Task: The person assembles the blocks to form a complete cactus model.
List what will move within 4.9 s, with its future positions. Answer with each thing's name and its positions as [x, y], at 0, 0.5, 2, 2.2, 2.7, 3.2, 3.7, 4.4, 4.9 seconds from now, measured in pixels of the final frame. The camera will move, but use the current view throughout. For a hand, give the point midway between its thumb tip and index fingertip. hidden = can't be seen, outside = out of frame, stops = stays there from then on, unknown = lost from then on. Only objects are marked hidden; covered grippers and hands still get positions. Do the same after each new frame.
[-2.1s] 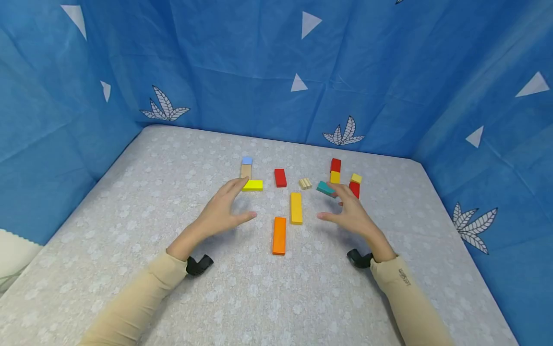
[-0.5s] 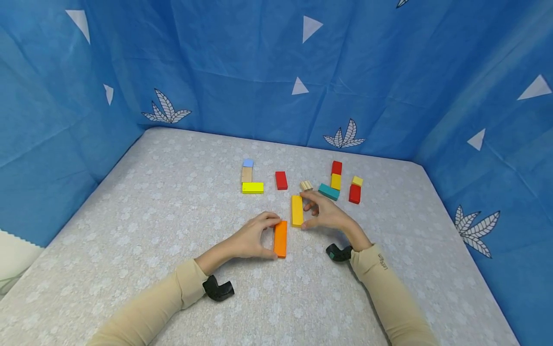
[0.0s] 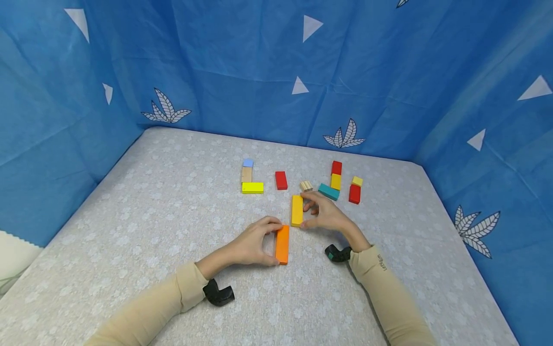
long orange block: [283, 245] [287, 256] stops
long yellow block: [297, 210] [295, 211] [289, 219] stops
left hand: [282, 246] [287, 258] [288, 261] [288, 260] [287, 260] [289, 245] [292, 249] unknown
right hand: [299, 210] [297, 211] [291, 218] [290, 219] [290, 219] [304, 197] [311, 185] stops

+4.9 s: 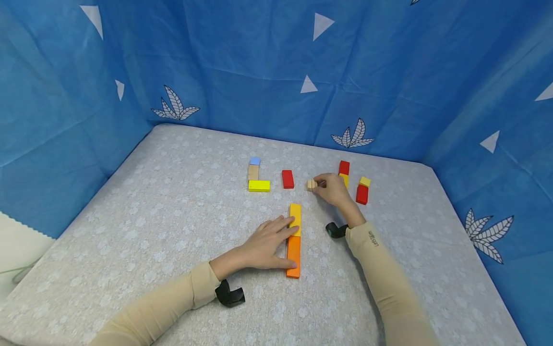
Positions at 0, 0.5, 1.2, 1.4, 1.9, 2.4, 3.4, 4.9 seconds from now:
small ridged wooden block: [312, 184] [305, 189] [297, 197] stops
right hand: [313, 184] [307, 189] [298, 198] [298, 199] [298, 200] [302, 198] [342, 190] [338, 198]

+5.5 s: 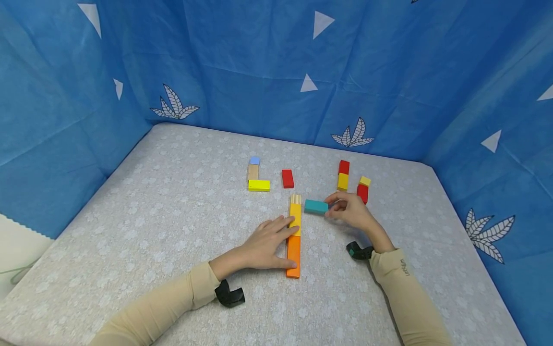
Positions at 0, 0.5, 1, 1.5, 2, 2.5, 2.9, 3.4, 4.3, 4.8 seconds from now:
short yellow block: [343, 182] [343, 182] [343, 182] [343, 182] [343, 182] [343, 182] [342, 181] [335, 181] [330, 187] [324, 194]
right hand: [326, 210] [323, 214] [321, 217] [321, 211] [341, 184] [344, 177] [343, 179] [342, 181] [334, 188] [329, 195]

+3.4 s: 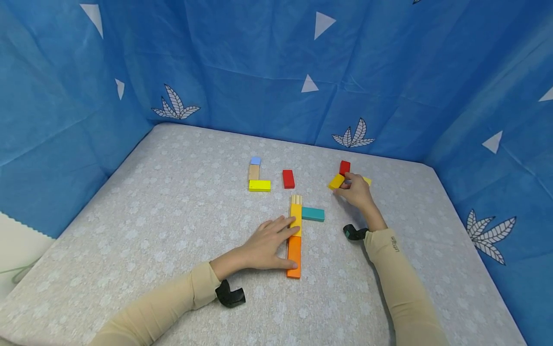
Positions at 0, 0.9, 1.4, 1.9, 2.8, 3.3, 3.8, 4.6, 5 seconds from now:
short yellow block: [336, 182] [330, 187] [324, 194] [322, 198] stops
right hand: [342, 182] [335, 188] [330, 196] [326, 200] [324, 202] [328, 198] [347, 166] stops

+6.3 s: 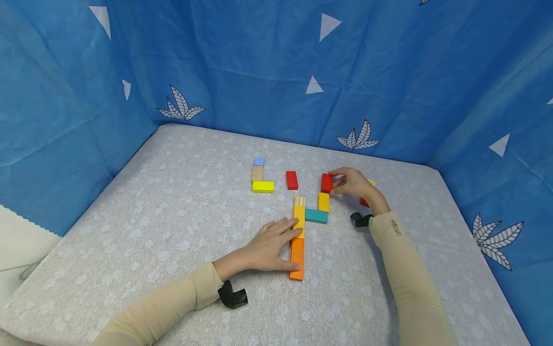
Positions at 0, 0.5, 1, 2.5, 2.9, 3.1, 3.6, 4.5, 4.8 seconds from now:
right hand: [330, 183] [328, 185] [328, 186] [324, 196] [320, 203] stops

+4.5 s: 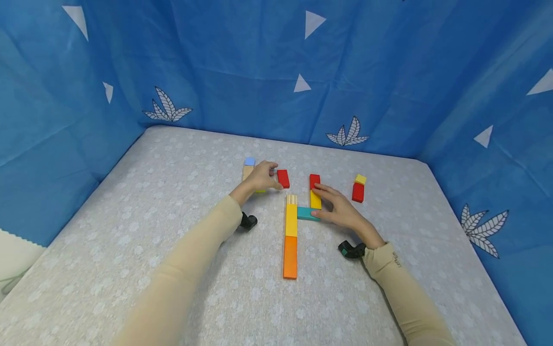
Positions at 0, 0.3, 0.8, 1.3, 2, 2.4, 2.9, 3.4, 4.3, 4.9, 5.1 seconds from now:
red block: [283, 179] [284, 179] [284, 178] [289, 182] stops
left hand: [280, 176] [280, 177] [280, 178] [286, 180] [288, 184] [288, 185] [288, 185] [289, 185] [295, 213] unknown

